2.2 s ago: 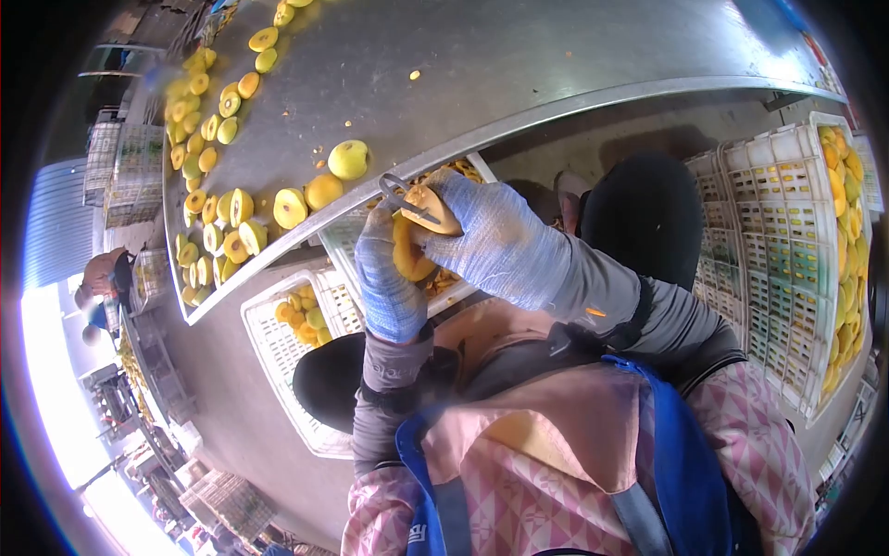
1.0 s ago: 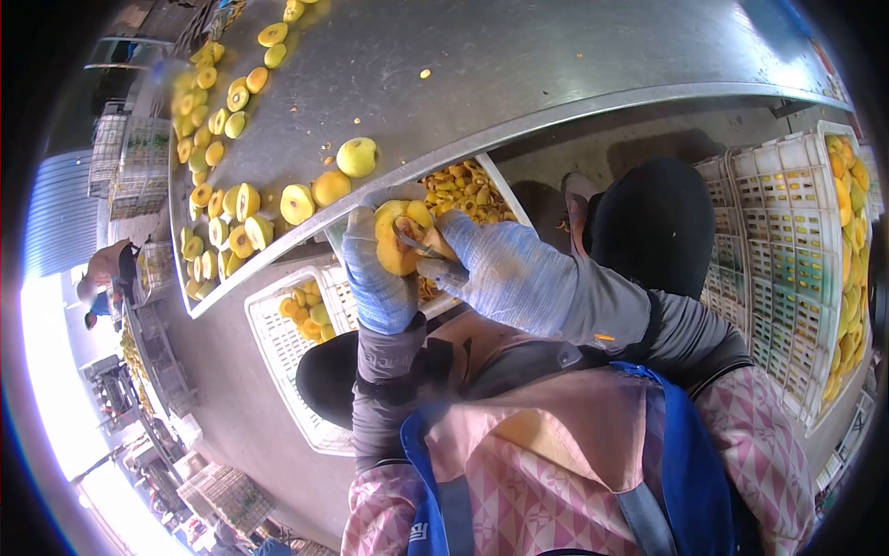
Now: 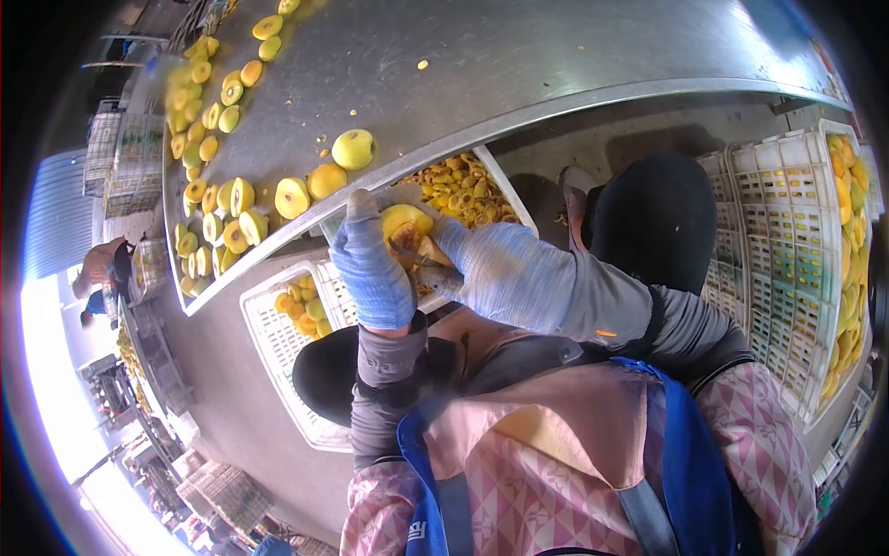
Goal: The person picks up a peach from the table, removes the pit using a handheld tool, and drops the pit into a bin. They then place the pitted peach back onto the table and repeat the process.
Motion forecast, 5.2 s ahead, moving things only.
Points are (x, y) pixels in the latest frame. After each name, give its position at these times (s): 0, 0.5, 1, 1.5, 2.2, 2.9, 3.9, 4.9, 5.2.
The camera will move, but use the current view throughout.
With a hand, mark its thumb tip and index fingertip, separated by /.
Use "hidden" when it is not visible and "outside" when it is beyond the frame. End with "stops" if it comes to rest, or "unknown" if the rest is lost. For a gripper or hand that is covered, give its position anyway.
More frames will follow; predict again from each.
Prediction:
wooden-handled pitting tool: (429, 253) (430, 242) (432, 247) (429, 240) (423, 253) (436, 240) (424, 212) (423, 233) (428, 235)
yellow peach half: (404, 229) (401, 227) (413, 223) (407, 215) (363, 256) hidden hidden hidden hidden
greenish-yellow peach half: (353, 149) (353, 149) (353, 149) (353, 149) (353, 149) (361, 149) (391, 205) (402, 210) (407, 210)
left hand: (353, 200)/(395, 188) (335, 195)/(408, 183) (374, 205)/(390, 198) (377, 205)/(375, 192) (305, 231)/(361, 216) (353, 161)/(359, 125) (358, 199)/(379, 169) (349, 205)/(391, 176) (359, 201)/(391, 180)
right hand: (426, 280)/(435, 245) (422, 268)/(432, 238) (420, 275)/(426, 264) (430, 256)/(440, 234) (426, 269)/(428, 267) (446, 267)/(458, 234) (415, 249)/(431, 214) (417, 261)/(427, 242) (415, 263)/(420, 260)

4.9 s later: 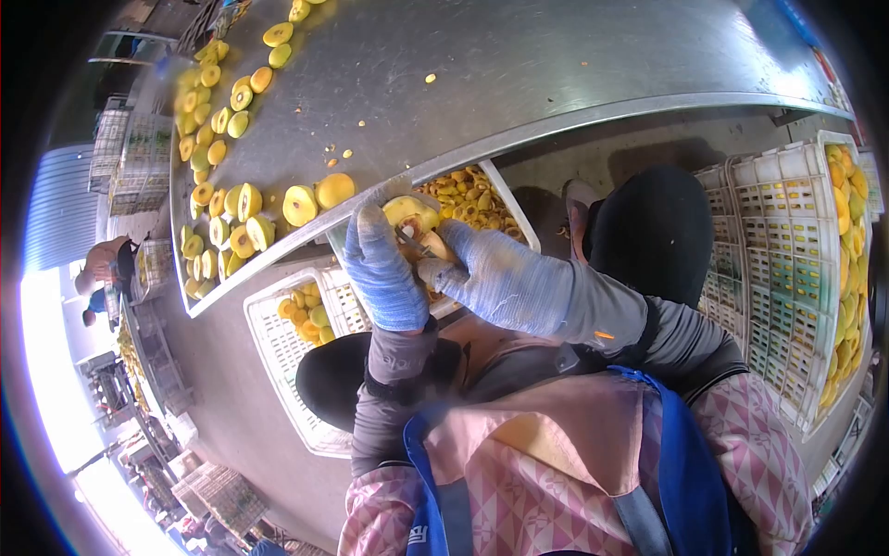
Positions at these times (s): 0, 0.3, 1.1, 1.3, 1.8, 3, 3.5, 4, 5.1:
wooden-handled pitting tool: (429, 245) (434, 246) (437, 245) (434, 246) (438, 247) (436, 255) (442, 263) (422, 249) (447, 190)
greenish-yellow peach half: (410, 222) (415, 223) (423, 222) (418, 225) (425, 226) (423, 252) hidden hidden hidden
yellow peach half: (300, 206) (300, 206) (300, 206) (300, 206) (300, 206) (300, 206) (300, 206) (318, 187) (395, 210)
left hand: (359, 216)/(399, 188) (368, 212)/(399, 192) (385, 210)/(394, 197) (385, 208)/(395, 200) (394, 206)/(410, 201) (424, 242)/(427, 221) (318, 219)/(316, 201) (320, 190)/(305, 167) (357, 242)/(380, 177)
right hand: (423, 272)/(433, 253) (422, 273)/(426, 271) (431, 266)/(423, 250) (432, 265)/(430, 248) (437, 256)/(444, 249) (435, 270)/(447, 250) (447, 275)/(464, 252) (428, 270)/(444, 243) (424, 208)/(411, 208)

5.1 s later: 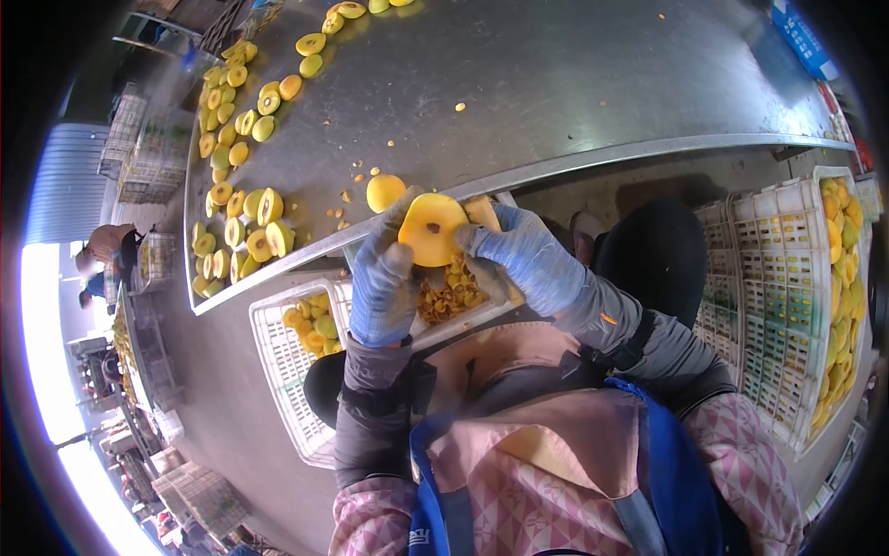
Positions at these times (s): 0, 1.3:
wooden-handled pitting tool: (482, 215) (474, 241)
yellow peach half: (433, 229) (447, 259)
left hand: (401, 254)/(416, 197) (425, 238)/(455, 228)
right hand: (461, 230)/(445, 229) (454, 267)/(459, 231)

